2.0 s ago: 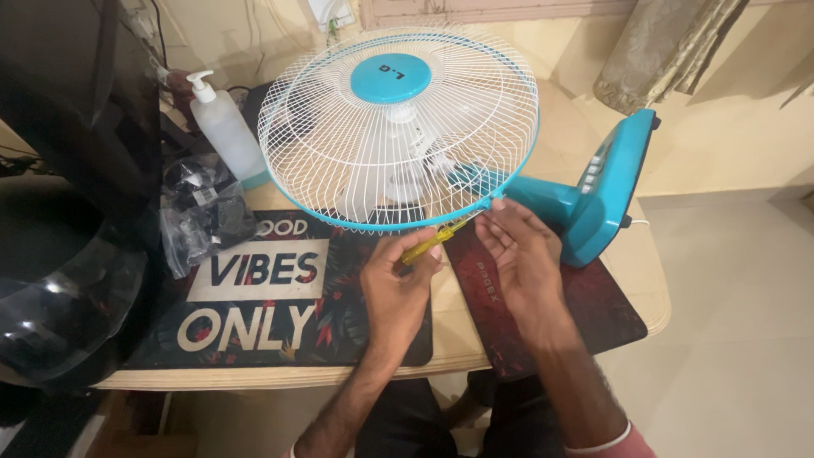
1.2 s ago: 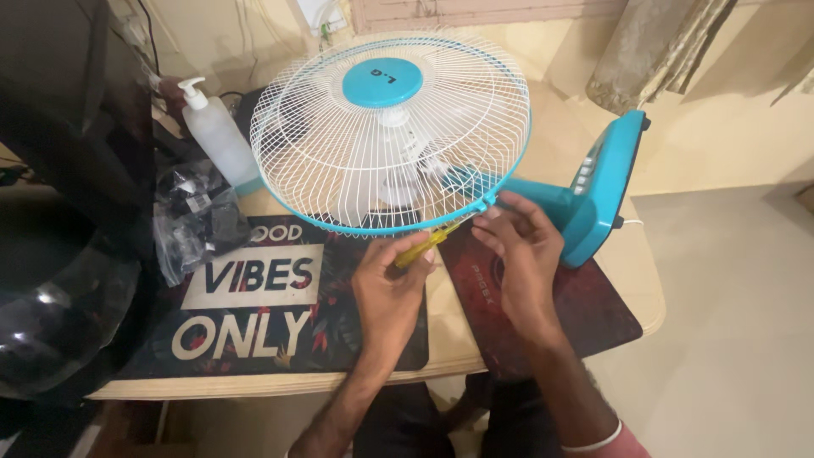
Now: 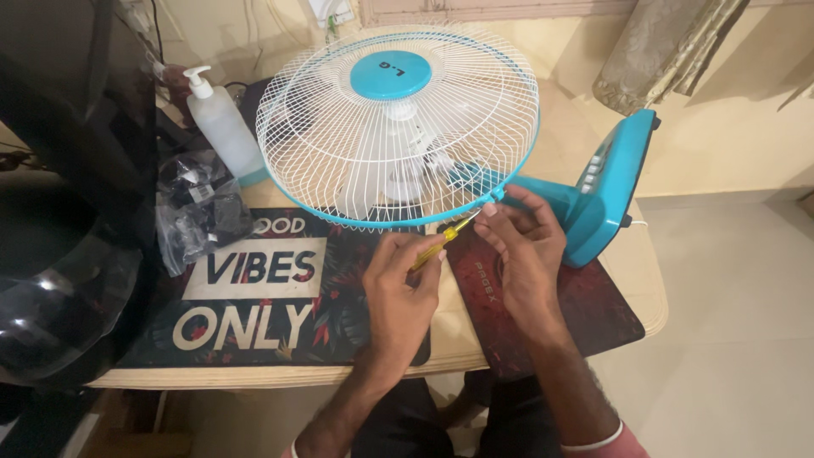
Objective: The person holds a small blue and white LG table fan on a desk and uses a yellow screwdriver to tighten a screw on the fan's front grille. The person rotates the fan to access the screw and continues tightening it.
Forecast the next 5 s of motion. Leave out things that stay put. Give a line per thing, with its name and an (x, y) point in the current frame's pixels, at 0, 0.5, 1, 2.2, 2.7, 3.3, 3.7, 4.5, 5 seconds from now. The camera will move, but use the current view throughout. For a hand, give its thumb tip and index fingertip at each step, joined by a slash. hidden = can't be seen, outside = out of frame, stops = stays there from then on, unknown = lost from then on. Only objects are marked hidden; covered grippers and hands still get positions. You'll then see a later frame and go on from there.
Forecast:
right hand: (492, 210)/(506, 190) (498, 206)/(506, 193) (498, 206)/(506, 194) (504, 205)/(507, 198) (506, 201)/(511, 195) (502, 199)/(505, 199) stops

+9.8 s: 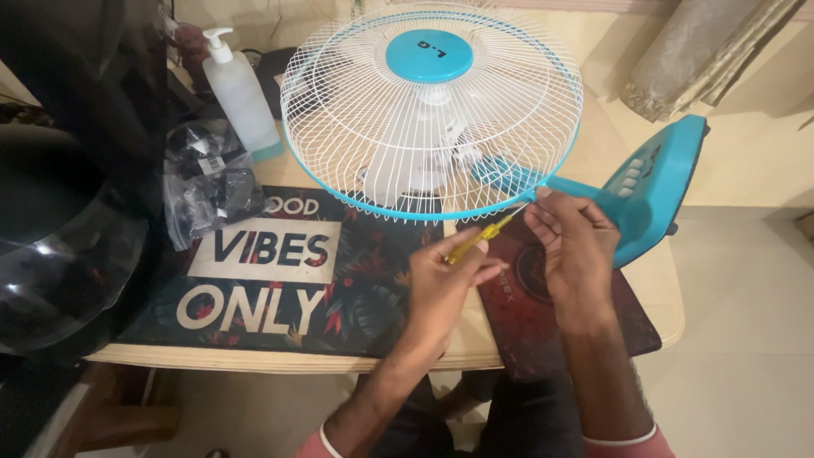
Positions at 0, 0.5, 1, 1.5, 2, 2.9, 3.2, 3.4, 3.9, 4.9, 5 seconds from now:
yellow screwdriver: (487, 233) (494, 233) (502, 231) (497, 232) (495, 226) (498, 229) (499, 226) (500, 230) (502, 235) (502, 223) (502, 223)
left hand: (482, 245)/(481, 228) (489, 243)/(486, 222) (502, 245)/(501, 218) (496, 245)/(492, 220) (475, 225)/(488, 218) (494, 243)/(497, 218) (494, 244)/(496, 215) (494, 235)/(494, 215) (498, 246)/(501, 233) (502, 226)/(498, 212) (502, 227)/(496, 221)

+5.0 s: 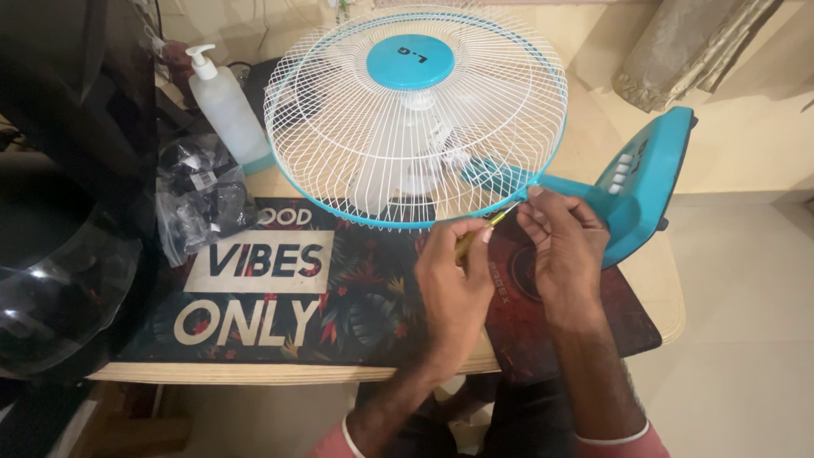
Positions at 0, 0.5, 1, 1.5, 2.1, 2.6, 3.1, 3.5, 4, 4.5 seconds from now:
blue and white table fan: (453, 141) (454, 141) (454, 140) (455, 140) (452, 140) (449, 145) (453, 141) (455, 137) (441, 113) (439, 105)
yellow screwdriver: (486, 226) (489, 231) (494, 230) (494, 223) (491, 234) (495, 226) (244, 160) (290, 202) (300, 203) (312, 214)
left hand: (486, 231)/(479, 225) (486, 249)/(482, 257) (484, 239)/(489, 225) (490, 242)/(492, 215) (493, 239)/(489, 219) (472, 246)/(477, 217) (282, 124)/(242, 153) (292, 135)/(310, 139) (354, 180)/(340, 178) (368, 205)/(342, 205)
right hand: (540, 192)/(547, 198) (544, 191)/(548, 196) (542, 190)/(551, 197) (544, 194)/(549, 193) (545, 192)/(547, 192) (543, 198)/(549, 199) (555, 193)/(539, 199) (557, 152)/(536, 143) (516, 86)/(497, 87) (523, 104)/(508, 108)

